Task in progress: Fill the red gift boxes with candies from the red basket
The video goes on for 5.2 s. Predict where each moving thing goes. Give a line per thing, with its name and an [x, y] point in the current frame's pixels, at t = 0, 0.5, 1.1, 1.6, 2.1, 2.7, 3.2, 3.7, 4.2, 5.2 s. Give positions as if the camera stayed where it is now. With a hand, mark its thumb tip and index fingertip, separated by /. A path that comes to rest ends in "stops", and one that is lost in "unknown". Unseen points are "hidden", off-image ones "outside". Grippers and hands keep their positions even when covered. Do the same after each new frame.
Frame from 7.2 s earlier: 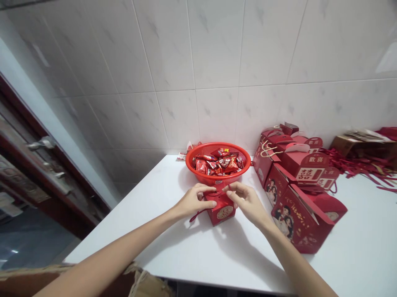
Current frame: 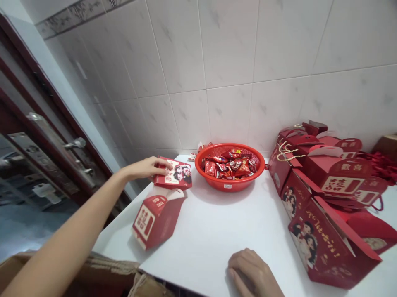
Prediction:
red gift box with double-happiness label: [158, 219] [158, 219] [171, 200] [196, 206] [230, 221] [227, 219] stops
red gift box with wedding couple picture: [174, 174] [189, 168] [193, 166] stops
red candy packet with white end: hidden hidden hidden hidden hidden hidden hidden hidden [219, 165] [250, 179]
left hand: [173, 173]/[175, 172] [182, 168]/[177, 155] [178, 179]/[178, 180] [199, 188]/[202, 187] [229, 197]/[223, 188] [217, 196]/[224, 193] [208, 203]/[218, 190] [215, 176]/[227, 164] [222, 163]/[226, 161] [246, 170]/[251, 169]

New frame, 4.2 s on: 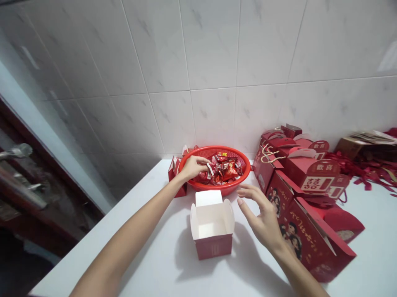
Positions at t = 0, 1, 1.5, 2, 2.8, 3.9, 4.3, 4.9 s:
red candy packet with white end: [206, 171] [238, 185] [251, 191] [256, 192] [253, 192] [231, 200] [218, 219] hidden
small red and white wrapped candy: hidden hidden hidden hidden [210, 175] [202, 235] [202, 235] hidden
left hand: [209, 169]/[213, 166] [233, 176]/[239, 175] [240, 181]/[244, 178] [214, 184]/[215, 181] [213, 166]/[215, 162] [201, 201]/[201, 200] [199, 209]/[207, 204] [198, 213]/[209, 196]
right hand: [240, 198]/[237, 196] [256, 186]/[252, 187] [249, 191]/[249, 182] [253, 188]/[254, 185] [251, 190]/[250, 182] [229, 202]/[228, 194] [216, 216]/[219, 192] [226, 223]/[226, 208]

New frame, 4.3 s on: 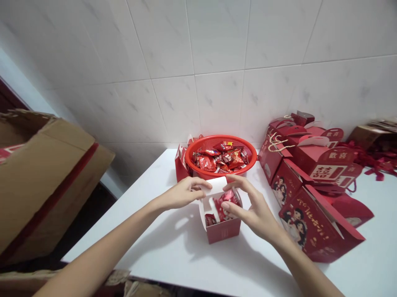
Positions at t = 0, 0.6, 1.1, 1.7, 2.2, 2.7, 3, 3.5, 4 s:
red gift box with double-happiness label: [221, 216] [223, 217] [223, 219] [223, 221] [221, 215] [223, 212] [222, 212] [255, 264] hidden
red gift box with wedding couple picture: [182, 165] [182, 165] [182, 165] [182, 165] [182, 165] [182, 165] [182, 165] [183, 166] [180, 179]
left hand: [206, 194]/[213, 189] [205, 197]/[216, 182] [212, 223]/[221, 205] [222, 215]/[229, 204] [223, 203]/[213, 199] [220, 195]/[214, 206] [218, 191]/[215, 200] [185, 164]/[182, 156] [172, 157]/[172, 154]
right hand: [223, 200]/[226, 179] [233, 207]/[232, 193] [229, 206]/[229, 193] [228, 210]/[221, 207] [225, 213]/[224, 197] [212, 225]/[223, 199] [219, 223]/[222, 200] [270, 289]/[265, 237] unknown

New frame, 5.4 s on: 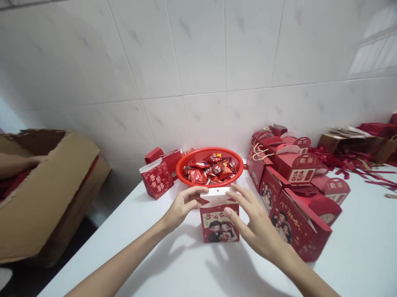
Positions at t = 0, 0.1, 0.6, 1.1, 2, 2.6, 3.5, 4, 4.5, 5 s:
red gift box with wedding couple picture: [220, 218] [220, 218] [221, 216] [220, 217] [220, 217] [220, 217] [220, 217] [220, 217] [225, 238] [234, 210]
orange-red wrapped candy: hidden hidden hidden hidden hidden hidden [223, 174] [223, 170] [218, 174] [216, 168]
left hand: [200, 205]/[208, 193] [200, 205]/[208, 194] [204, 184]/[207, 184] [221, 184]/[221, 171] [215, 166]/[212, 164] [220, 184]/[218, 178] [224, 176]/[224, 174] [219, 166]/[217, 163] [216, 173]/[215, 170] [213, 168]/[211, 164]
right hand: [228, 210]/[224, 196] [228, 203]/[223, 192] [228, 209]/[224, 192] [230, 216]/[227, 197] [232, 214]/[229, 200] [231, 214]/[228, 201] [231, 214]/[227, 201] [232, 214]/[228, 202] [238, 204]/[239, 214] [240, 199]/[237, 188]

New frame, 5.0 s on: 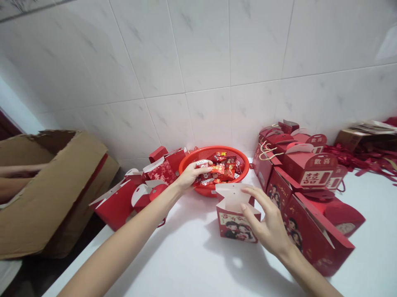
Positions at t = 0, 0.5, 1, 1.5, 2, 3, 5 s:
red gift box with wedding couple picture: [237, 216] [235, 218] [235, 219] [234, 219] [235, 219] [228, 229] hidden
orange-red wrapped candy: [218, 169] [231, 193] hidden hidden hidden hidden hidden
dark red candy with white lettering: [203, 166] [223, 173] [232, 182] [225, 199] hidden hidden hidden
left hand: [215, 169]/[213, 164] [234, 183]/[232, 182] [240, 168]/[244, 176] [246, 178]/[248, 181] [234, 183]/[237, 176] [218, 204]/[224, 196] [219, 208]/[215, 219]
right hand: [244, 204]/[241, 191] [241, 204]/[237, 187] [240, 203]/[236, 185] [239, 203]/[237, 185] [241, 202]/[237, 189] [238, 203]/[235, 204] unknown

